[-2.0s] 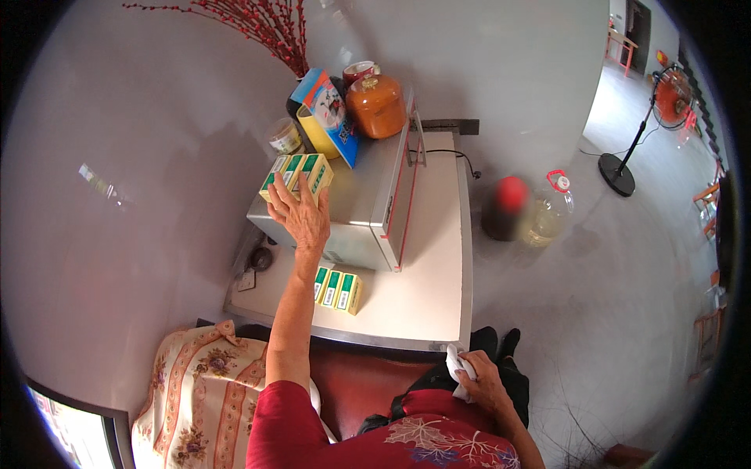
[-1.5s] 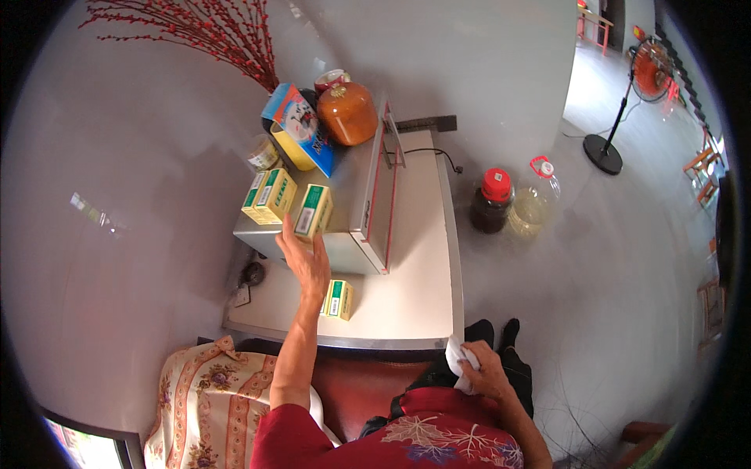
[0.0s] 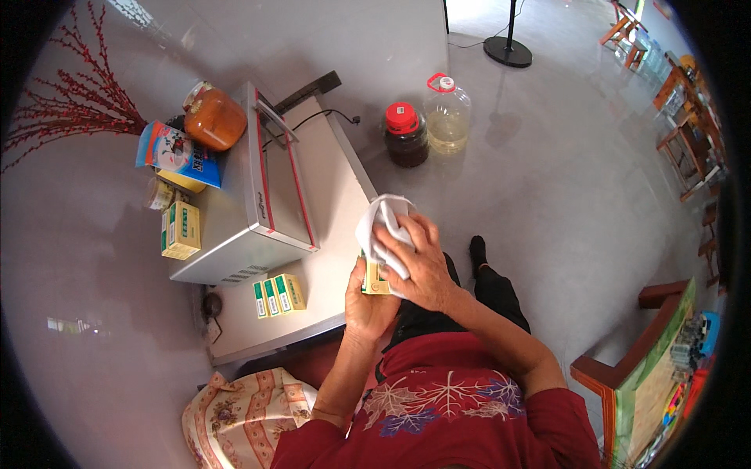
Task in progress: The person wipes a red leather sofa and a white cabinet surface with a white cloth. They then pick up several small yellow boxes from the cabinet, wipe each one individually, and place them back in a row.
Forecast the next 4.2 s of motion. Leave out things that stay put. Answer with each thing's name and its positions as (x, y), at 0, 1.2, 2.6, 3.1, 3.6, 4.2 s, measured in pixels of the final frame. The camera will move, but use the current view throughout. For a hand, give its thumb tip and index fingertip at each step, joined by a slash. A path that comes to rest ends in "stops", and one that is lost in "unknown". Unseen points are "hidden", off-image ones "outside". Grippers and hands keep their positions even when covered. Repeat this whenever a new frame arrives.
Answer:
white cloth: (385, 232) (397, 239) (421, 233) (411, 268) (411, 266) (438, 263)
small yellow and green box: (375, 276) (376, 263) (409, 294) (393, 256) (387, 252) (366, 253)
left hand: (354, 260)/(378, 240) (375, 266)/(387, 243) (375, 265)/(383, 248) (370, 261)/(387, 243) (355, 256)/(384, 240) (346, 247)/(367, 230)
right hand: (383, 271)/(379, 234) (396, 259)/(397, 225) (400, 273)/(393, 262) (412, 312)/(407, 302) (406, 314)/(401, 301) (434, 287)/(429, 266)

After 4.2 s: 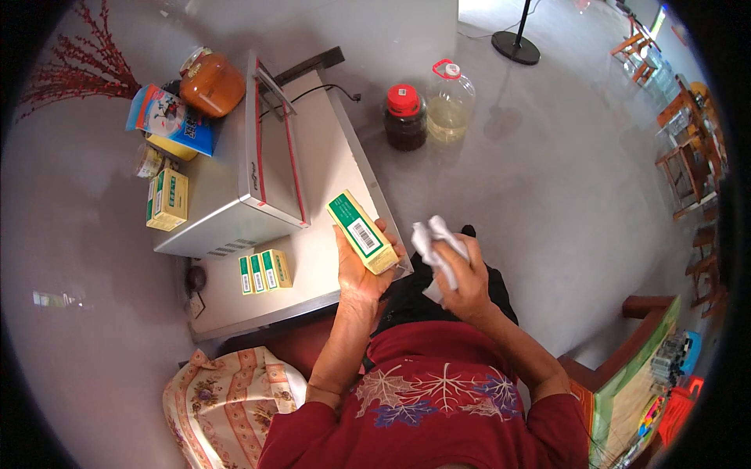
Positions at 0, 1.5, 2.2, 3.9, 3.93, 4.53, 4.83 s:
white cloth: (437, 249) (428, 297) (433, 285) (425, 287) (425, 287) (389, 235) (370, 236)
small yellow and green box: (363, 232) (381, 242) (320, 265) (288, 266) stops
small yellow and green box: (171, 198) (171, 198) (171, 198) (169, 193) (169, 191) (306, 219) (382, 231)
left hand: (340, 224)/(364, 208) (375, 250)/(381, 229) (325, 269)/(313, 271) (192, 208)/(164, 199) (193, 210)/(166, 198) (326, 248)/(289, 234) (386, 265)/(358, 247)
right hand: (429, 273)/(427, 251) (422, 273)/(419, 260) (430, 282)/(427, 264) (425, 287)/(422, 271) (425, 287)/(422, 271) (393, 253)/(392, 224) (379, 260)/(369, 237)

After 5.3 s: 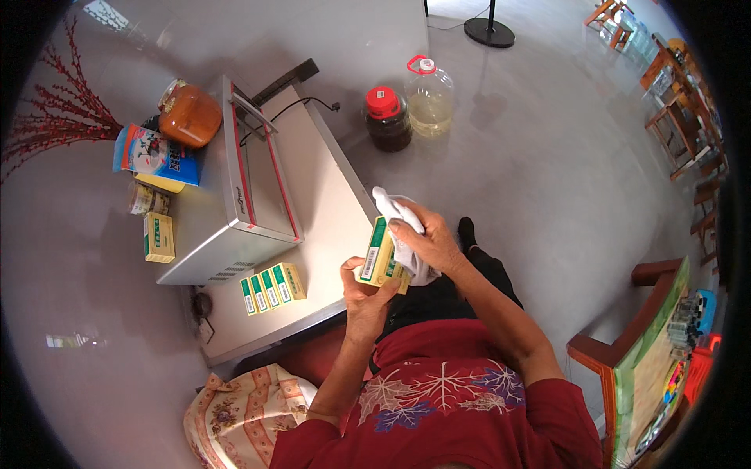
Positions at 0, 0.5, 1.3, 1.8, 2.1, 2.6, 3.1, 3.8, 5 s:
white cloth: (406, 229) (360, 274) (406, 237) (410, 229) (373, 251) (393, 239) (380, 236) (400, 292) (389, 239)
small yellow and green box: (384, 258) (384, 236) (385, 270) (382, 266) (369, 228) (379, 259) (394, 278) (392, 252) (376, 262)
left hand: (399, 284)/(375, 261) (341, 266)/(367, 243) (378, 274)/(377, 235) (378, 270)/(379, 240) (373, 256)/(367, 235) (365, 251)/(378, 229) (360, 254)/(376, 235) (364, 246)/(393, 237) (362, 243)/(378, 232)
right hand: (391, 225)/(389, 205) (372, 301)/(359, 275) (401, 240)/(395, 223) (409, 220)/(406, 204) (380, 292)/(372, 262) (393, 251)/(383, 225) (392, 267)/(382, 252) (424, 315)/(409, 305) (394, 271)/(388, 233)

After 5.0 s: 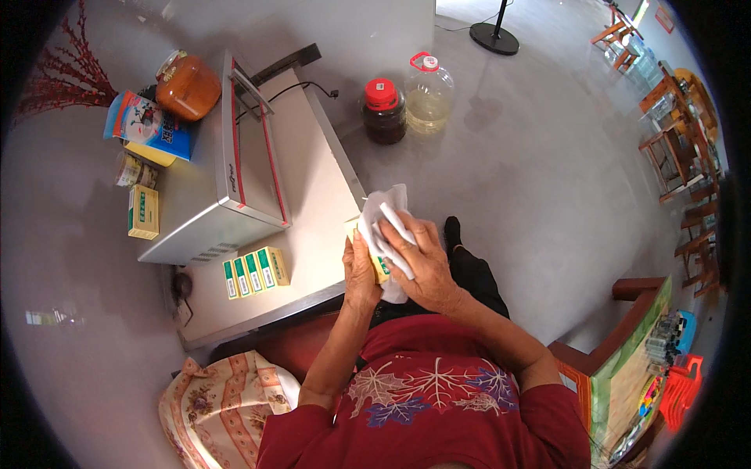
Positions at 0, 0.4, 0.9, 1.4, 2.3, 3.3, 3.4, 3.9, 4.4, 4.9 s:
white cloth: (386, 229) (400, 236) (396, 223) (412, 227) (434, 271) (410, 301) (406, 299) (408, 291) stops
small yellow and green box: (370, 252) (363, 224) (358, 232) (381, 250) (394, 274) (361, 267) (343, 266) (287, 263) stops
left hand: (356, 231)/(372, 222) (338, 222)/(352, 211) (347, 220)/(360, 207) (361, 225)/(374, 209) (399, 272)/(378, 222) (358, 249)/(333, 238) (344, 254)/(318, 244) (293, 252)/(273, 239) (296, 255)/(282, 240) (191, 239)/(156, 256)
right hand: (388, 262)/(386, 223) (388, 258)/(403, 215) (386, 259)/(400, 220) (414, 232)/(398, 212) (431, 239)/(407, 242) (393, 280)/(386, 267) (393, 286)/(389, 275) (403, 275)/(398, 275) stops

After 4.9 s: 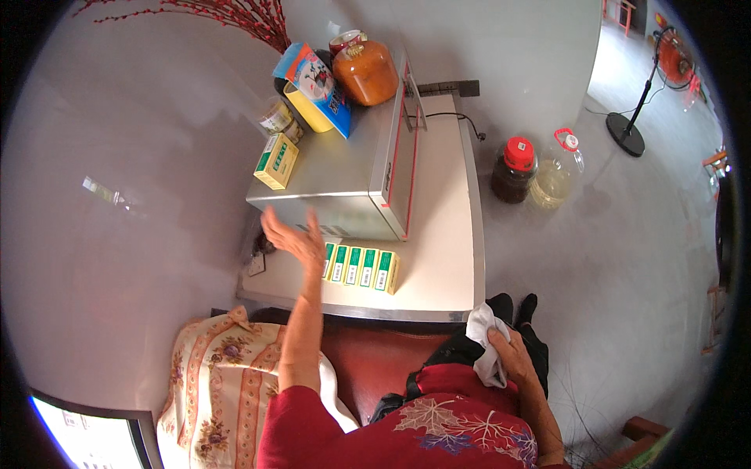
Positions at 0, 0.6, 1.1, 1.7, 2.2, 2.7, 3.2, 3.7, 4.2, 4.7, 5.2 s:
white cloth: (486, 342) (488, 343) (482, 270) (512, 285) (554, 310) (588, 280) (642, 212) (703, 202) (715, 171) hidden hidden
small yellow and green box: (277, 161) (285, 191) (518, 270) (496, 314) (522, 312) (549, 263) (619, 251) (684, 207) (705, 183) hidden hidden
left hand: (313, 209)/(270, 207) (279, 206)/(273, 207) (465, 286)/(471, 266) (500, 318)/(505, 280) (509, 304)/(515, 284) (530, 227)/(549, 242) (619, 216)/(617, 226) (679, 178)/(688, 202) (703, 163)/(706, 184) unknown
right hand: (492, 331)/(484, 327) (493, 332)/(488, 323) (471, 311)/(482, 284) (504, 308)/(513, 280) (546, 317)/(552, 287) (586, 280)/(586, 254) (640, 247)/(646, 218) (700, 208)/(703, 194) (717, 176)/(712, 169) unknown

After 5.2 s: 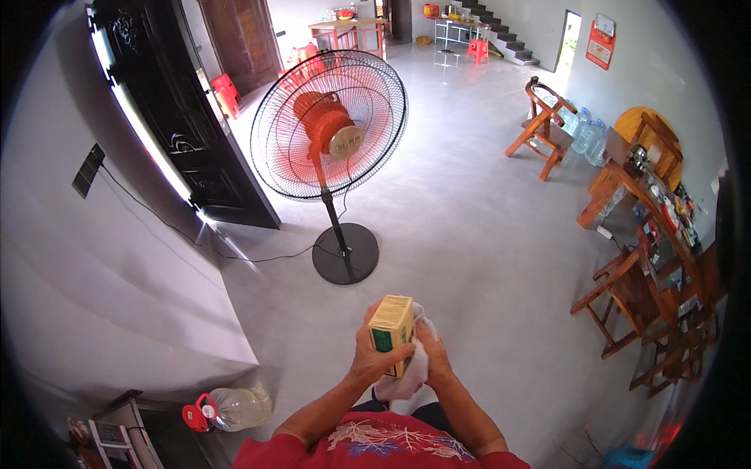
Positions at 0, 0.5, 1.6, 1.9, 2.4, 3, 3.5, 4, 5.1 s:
white cloth: (411, 369) (451, 240) (396, 150) (374, 152) (329, 193) (335, 207) hidden hidden hidden
small yellow and green box: (392, 332) (423, 222) (409, 197) (409, 185) (425, 173) (425, 169) (434, 175) (442, 172) (466, 175)
black pedestal fan with orange blades: (329, 127) (329, 127) (329, 127) (329, 127) (311, 220) (310, 226) (320, 196) (341, 155) (343, 148)
left hand: (413, 348)/(395, 305) (423, 218)/(423, 206) (407, 194)/(391, 199) (411, 181)/(387, 191) (422, 170)/(401, 192) (404, 166)/(387, 183) (422, 169)/(405, 182) (446, 167)/(427, 178) (468, 173)/(446, 177)
right hand: (421, 322)/(403, 319) (449, 216)/(436, 226) (386, 145)/(380, 148) (347, 152)/(343, 156) (318, 202)/(312, 208) (337, 208)/(331, 210) (346, 188)/(342, 189) (375, 167)/(373, 168) (389, 158)/(389, 160)

